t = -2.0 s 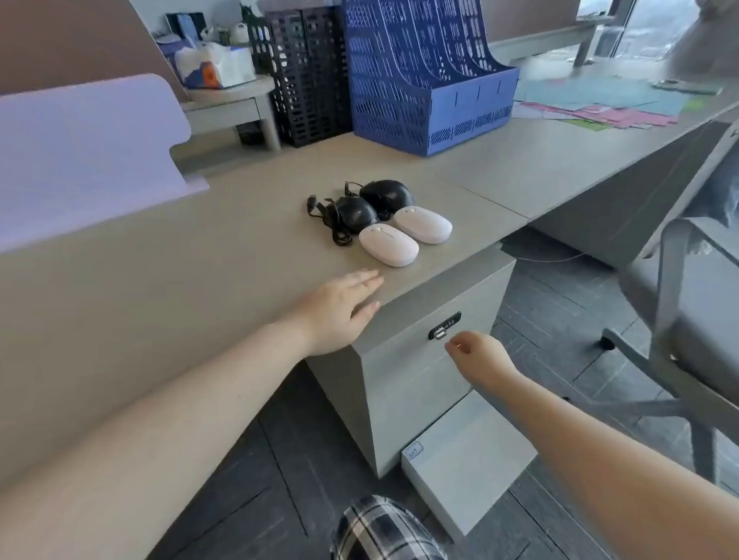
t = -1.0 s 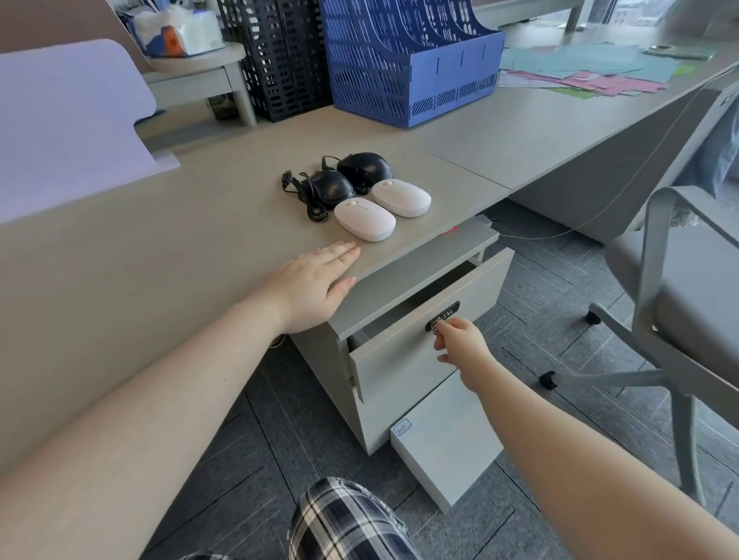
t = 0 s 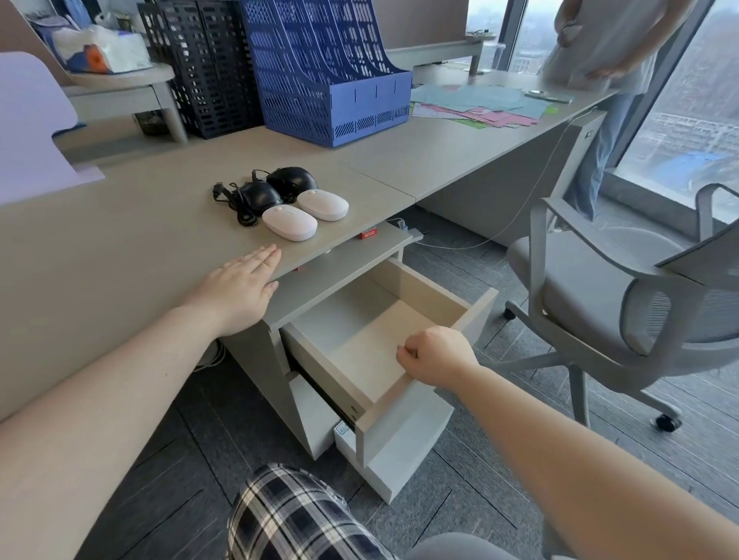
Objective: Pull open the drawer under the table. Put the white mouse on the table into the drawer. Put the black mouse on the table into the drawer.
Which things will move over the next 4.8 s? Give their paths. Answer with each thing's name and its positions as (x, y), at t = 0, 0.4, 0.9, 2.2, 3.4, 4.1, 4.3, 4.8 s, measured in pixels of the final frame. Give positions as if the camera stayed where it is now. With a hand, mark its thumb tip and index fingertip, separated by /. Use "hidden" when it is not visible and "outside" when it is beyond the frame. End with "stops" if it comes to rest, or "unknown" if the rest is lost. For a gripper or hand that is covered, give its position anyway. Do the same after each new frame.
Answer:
cabinet drawer with lock: (387, 346) (403, 369) (406, 361) stops
pinkish white wireless mouse: (289, 223) (289, 223) (289, 223) (343, 226) (368, 341) (357, 333) stops
white wireless mouse: (322, 204) (322, 204) (322, 204) (376, 202) (379, 323) stops
left hand: (273, 277)/(275, 244) (273, 281)/(274, 246) (273, 267)/(276, 254) (367, 241)/(320, 191) (380, 355)/(349, 312) (358, 240)/(350, 248) (307, 196)/(288, 186) (305, 191)/(267, 185)
right hand: (403, 343)/(425, 361) (431, 368)/(452, 379) (414, 339)/(431, 358) (376, 213)/(384, 202) (378, 337)/(383, 310) (381, 240)/(382, 251) (344, 203)/(349, 200) (288, 180)/(304, 154)

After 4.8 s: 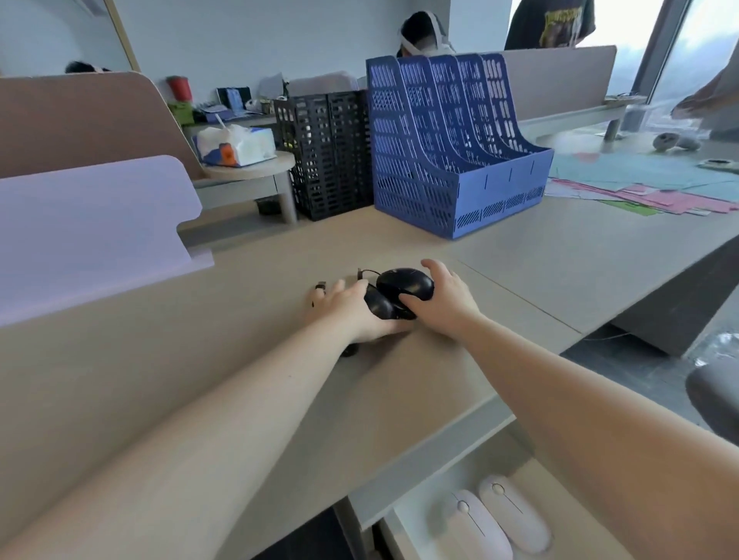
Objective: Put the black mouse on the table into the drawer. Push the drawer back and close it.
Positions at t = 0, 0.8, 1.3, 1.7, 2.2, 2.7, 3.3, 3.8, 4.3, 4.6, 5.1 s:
cabinet drawer with lock: (554, 514) (554, 514) (554, 514) (554, 514) (554, 514) (554, 514) outside outside (473, 535) (461, 498) (452, 455)
black wired mouse: (372, 303) (391, 345) (541, 488) outside outside outside outside outside outside hidden hidden
black wired mouse: (405, 285) (464, 315) (645, 467) outside outside outside outside outside outside hidden hidden
left hand: (428, 322)/(375, 295) (411, 381)/(394, 335) outside/(556, 483) outside outside outside outside/(571, 545) (470, 404)/(440, 339) (405, 359)/(377, 335) (409, 352)/(382, 326) (410, 348)/(385, 321)
right hand: (402, 294)/(424, 260) (459, 328)/(476, 289) (628, 478)/(631, 426) outside/(660, 534) outside outside outside outside (599, 468)/(630, 447) (544, 452)/(531, 455) (510, 451)/(523, 418)

